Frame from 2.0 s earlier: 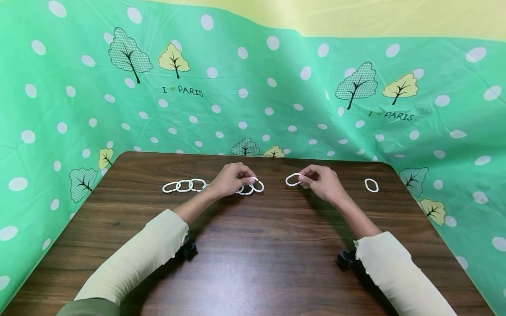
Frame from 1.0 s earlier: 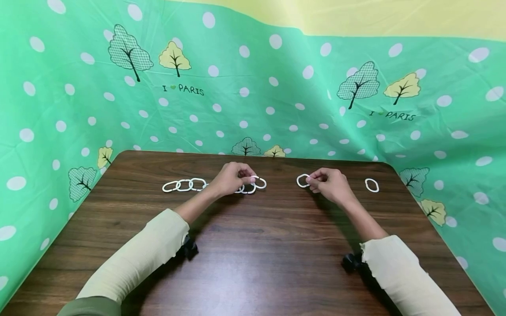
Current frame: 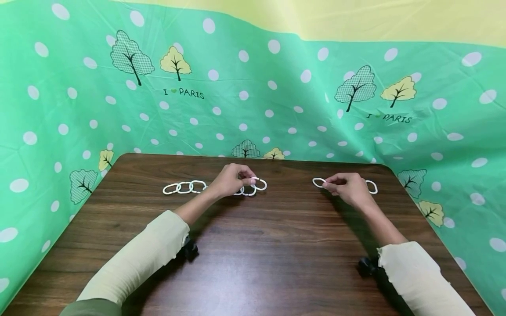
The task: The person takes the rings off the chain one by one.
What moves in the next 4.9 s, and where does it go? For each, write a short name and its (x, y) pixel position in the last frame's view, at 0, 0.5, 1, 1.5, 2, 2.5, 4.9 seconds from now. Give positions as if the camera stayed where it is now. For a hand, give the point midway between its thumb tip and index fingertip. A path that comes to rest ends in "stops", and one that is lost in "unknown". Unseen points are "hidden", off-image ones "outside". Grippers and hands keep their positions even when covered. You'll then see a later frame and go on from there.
white plastic oval ring: (320, 183) (327, 183) (334, 185) (344, 186) (353, 188) (359, 189) hidden
right hand: (333, 184) (341, 185) (349, 186) (360, 189) (372, 191) (380, 192) unknown

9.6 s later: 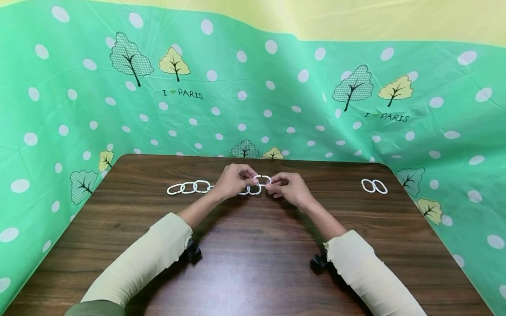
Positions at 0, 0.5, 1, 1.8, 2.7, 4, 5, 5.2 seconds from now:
white plastic oval ring: (263, 181) (264, 178) (265, 179) (267, 185) (267, 188) (294, 191) (319, 189) (323, 188)
white plastic oval ring: (254, 189) (256, 189) (256, 188) (257, 184) (255, 178) (255, 175) (257, 179) (257, 179)
right hand: (274, 186) (275, 181) (276, 180) (278, 185) (278, 188) (306, 189) (332, 191) (337, 190)

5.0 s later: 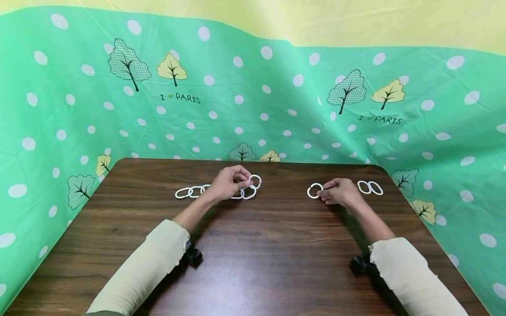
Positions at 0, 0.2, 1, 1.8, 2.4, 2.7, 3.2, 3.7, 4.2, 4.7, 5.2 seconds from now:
white plastic oval ring: (315, 190) (320, 190) (335, 191) (351, 189) stops
right hand: (329, 192) (334, 192) (348, 188) (366, 187) (367, 187) (357, 185) (341, 185) (319, 185) (301, 184) (288, 181) (274, 179)

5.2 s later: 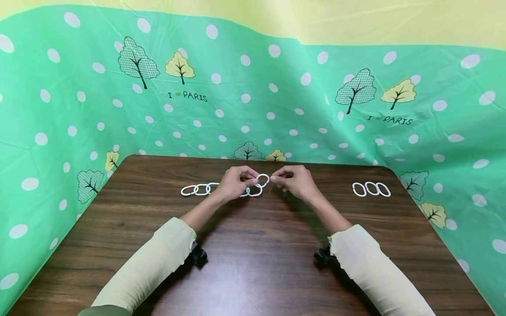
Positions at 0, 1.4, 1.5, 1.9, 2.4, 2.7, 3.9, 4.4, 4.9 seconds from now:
left hand: (266, 180) (264, 182) (264, 183) (265, 193) (265, 194) (265, 194) (261, 190) stops

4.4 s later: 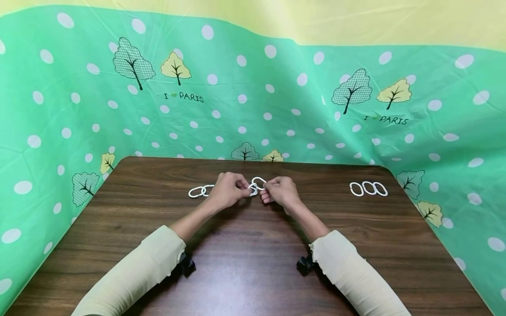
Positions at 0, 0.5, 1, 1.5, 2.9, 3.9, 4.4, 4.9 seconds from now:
white plastic oval ring: (259, 183) (269, 184) (282, 185) (307, 182) (323, 185) (336, 189) (341, 190) (340, 189)
left hand: (258, 191) (259, 189) (262, 186) (262, 185) (268, 187) stops
right hand: (273, 186) (281, 186) (294, 186) (320, 184) (335, 191) (348, 198) (349, 197) (338, 196)

